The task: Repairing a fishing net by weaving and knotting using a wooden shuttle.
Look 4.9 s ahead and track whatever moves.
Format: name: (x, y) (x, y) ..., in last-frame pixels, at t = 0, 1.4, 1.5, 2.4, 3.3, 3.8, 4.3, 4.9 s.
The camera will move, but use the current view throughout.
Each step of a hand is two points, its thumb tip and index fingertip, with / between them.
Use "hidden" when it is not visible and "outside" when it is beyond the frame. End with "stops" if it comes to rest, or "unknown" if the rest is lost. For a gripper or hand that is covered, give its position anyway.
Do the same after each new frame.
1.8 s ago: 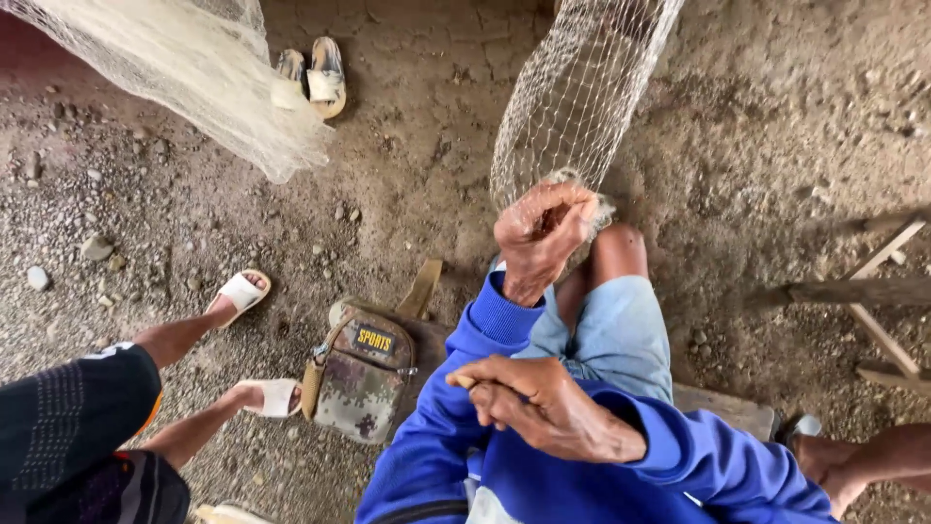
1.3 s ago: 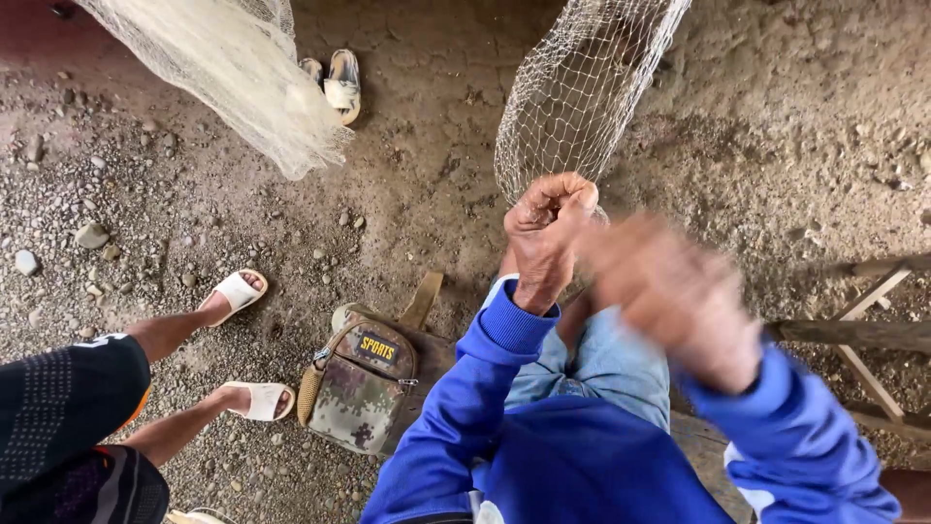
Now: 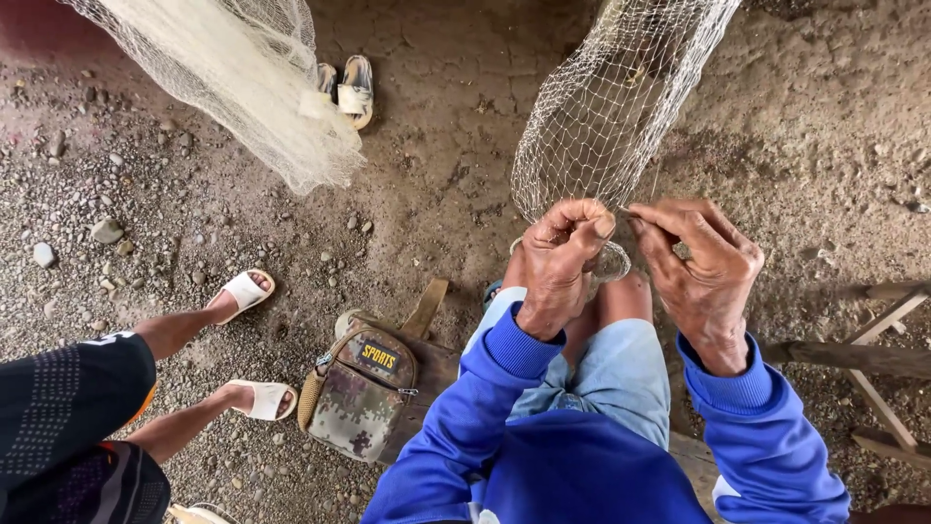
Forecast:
white mesh fishing net: (604, 114) (620, 146) (622, 149) (641, 173) (622, 164) (612, 154) (601, 133) (625, 126)
wooden netting shuttle: (655, 192) (632, 420) (631, 421) (594, 379) hidden hidden hidden hidden
left hand: (607, 226)/(601, 217) (614, 244)/(614, 239) (615, 247)/(615, 243) (634, 272)/(638, 270) (623, 281)/(623, 255) (589, 273)/(606, 267) (616, 230)/(608, 217) (630, 233)/(624, 227)
right hand: (641, 217)/(642, 205) (634, 386)/(619, 367) (630, 386)/(615, 367) (599, 388)/(589, 366) (626, 418)/(612, 380) (571, 430)/(537, 403) (716, 200)/(772, 188) (661, 217)/(661, 208)

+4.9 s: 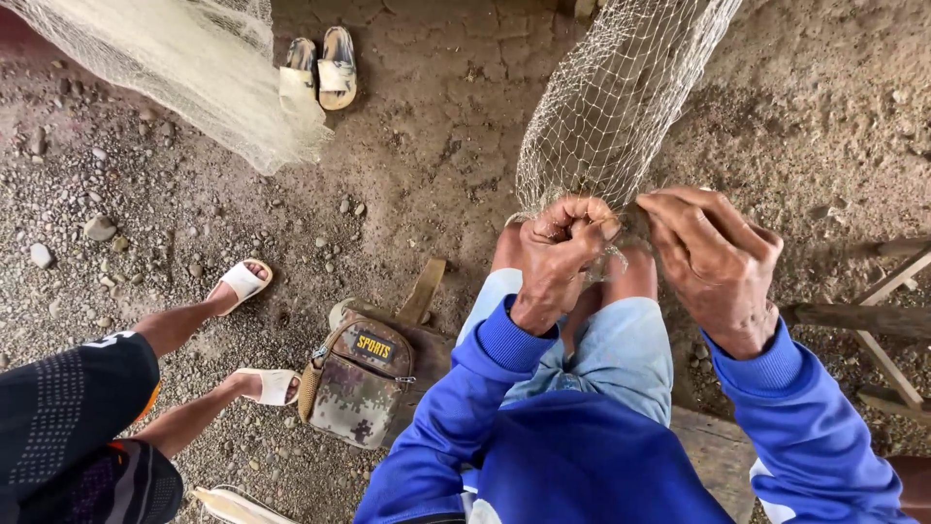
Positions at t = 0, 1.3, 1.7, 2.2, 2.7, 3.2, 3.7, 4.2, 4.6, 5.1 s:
white mesh fishing net: (604, 109) (576, 93) (578, 97) (571, 140) (582, 132) (692, 112) (670, 148) (717, 141) (721, 136) (680, 123)
wooden netting shuttle: hidden (714, 296) (654, 229) (604, 257) hidden hidden hidden hidden hidden hidden
left hand: (613, 228)/(606, 221) (577, 194)/(582, 180) (586, 206)/(587, 186) (517, 263)/(528, 271) (493, 235)/(500, 241) (646, 201)/(659, 198) (592, 227)/(609, 225) (649, 239)/(676, 302) (667, 243)/(691, 234) (638, 207)/(663, 202)
right hand: (647, 207)/(646, 198) (744, 228)/(729, 225) (606, 227)/(603, 215) (570, 266)/(575, 264) (569, 289)/(579, 283) (606, 284)/(619, 286) (625, 284)/(641, 286) (626, 299)/(635, 295) (644, 300)/(647, 294) (651, 295)/(659, 294)

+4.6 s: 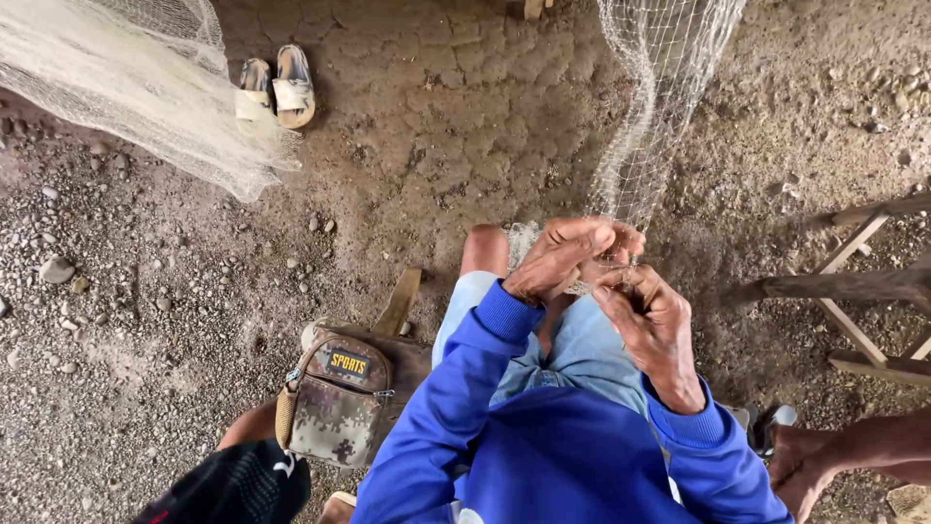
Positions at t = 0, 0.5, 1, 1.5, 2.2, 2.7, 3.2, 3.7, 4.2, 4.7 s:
white mesh fishing net: (652, 124) (612, 114) (594, 116) (567, 122) (555, 127) (548, 130) (532, 108) (520, 117) (530, 119) (544, 124)
wooden netting shuttle: hidden hidden hidden hidden hidden hidden (714, 311) (766, 321) (591, 293) (589, 278)
left hand: (613, 232)/(635, 221) (579, 199)/(604, 193) (601, 202)/(610, 192) (570, 186)/(584, 196) (559, 184)/(572, 196) (553, 187)/(564, 197) (539, 200)/(555, 205) (522, 200)/(534, 204) (536, 200)/(553, 203) (548, 205)/(565, 205)
right hand: (599, 290)/(601, 283) (606, 284)/(613, 283) (604, 289)/(613, 285) (597, 286)/(607, 283) (584, 294)/(591, 290) (584, 294)/(592, 290) (745, 306)/(707, 286) (775, 305)/(769, 307) (585, 285)/(589, 270) (587, 258)/(586, 258)

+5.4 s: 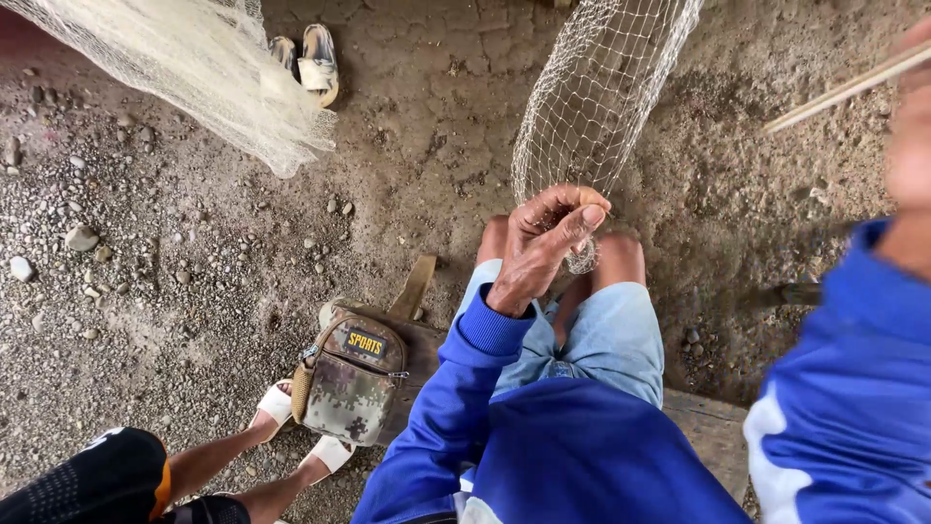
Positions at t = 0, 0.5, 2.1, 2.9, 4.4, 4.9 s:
wooden netting shuttle: (858, 84) hidden (660, 259) (789, 367) (674, 208) (665, 207)
left hand: (595, 214)/(602, 209) (605, 210)/(607, 191) (595, 222)/(613, 220) (603, 218)/(614, 213) (595, 216)/(594, 208) (590, 204)/(588, 204)
right hand: outside outside (662, 267)/(669, 259) (759, 329)/(739, 335) (650, 190)/(656, 185) (633, 194)/(620, 192)

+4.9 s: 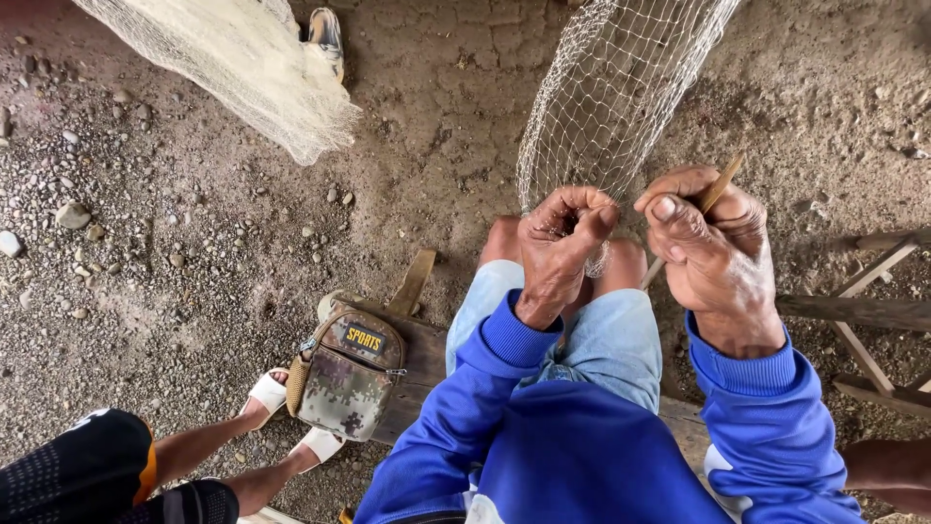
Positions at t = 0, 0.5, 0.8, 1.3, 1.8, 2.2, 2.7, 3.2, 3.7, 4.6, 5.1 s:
white mesh fishing net: (604, 109) (605, 102) (618, 97) (609, 100) (610, 124) (604, 133) (572, 100) (627, 110) (617, 110) (607, 100) (600, 102)
wooden netting shuttle: (692, 221) (797, 261) (867, 287) (853, 217) (809, 164) (782, 162) (791, 331) (515, 409) (638, 240) (797, 413) (816, 336)
left hand: (612, 213)/(609, 212) (610, 209)/(603, 203) (613, 210)/(610, 197) (600, 217)/(601, 212) (599, 235)/(596, 238) (585, 238)/(589, 241) (567, 210)/(567, 208) (604, 246)/(591, 256) (589, 227)/(603, 242) (606, 226)/(606, 205) (611, 230)/(614, 216)
right hand: (660, 206)/(646, 203) (675, 225)/(653, 202) (927, 196)/(871, 217) (919, 95)/(875, 106) (796, 115)/(770, 117) (760, 110)/(742, 112) (802, 327)/(797, 334) (485, 417)/(494, 336) (651, 241)/(650, 236) outside/(930, 178) unknown

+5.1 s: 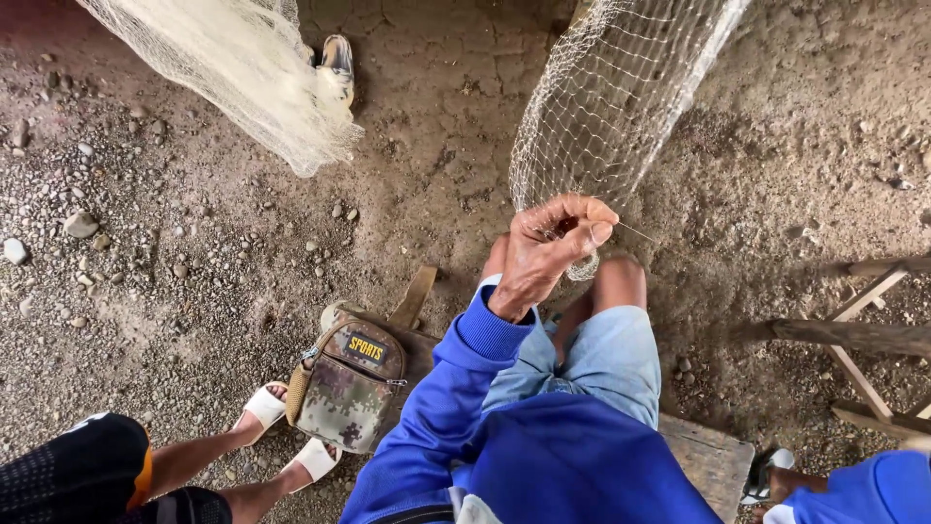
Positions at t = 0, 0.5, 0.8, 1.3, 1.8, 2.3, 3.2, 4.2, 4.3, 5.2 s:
white mesh fishing net: (604, 114) (587, 99) (567, 91) (580, 90) (596, 94) (572, 102) (552, 74) (551, 42) (569, 46) (607, 60)
wooden netting shuttle: (808, 342) (826, 255) (720, 201) (755, 129) (761, 157) (726, 179) (695, 325) hidden hidden hidden
left hand: (614, 231)/(616, 218) (594, 217)/(596, 203) (575, 210)/(576, 201) (574, 214)/(574, 208) (574, 218)/(574, 223) (563, 217)/(553, 218) (570, 139)/(567, 148) (594, 91)/(594, 99) (610, 102)/(610, 112) (635, 143)/(631, 145)

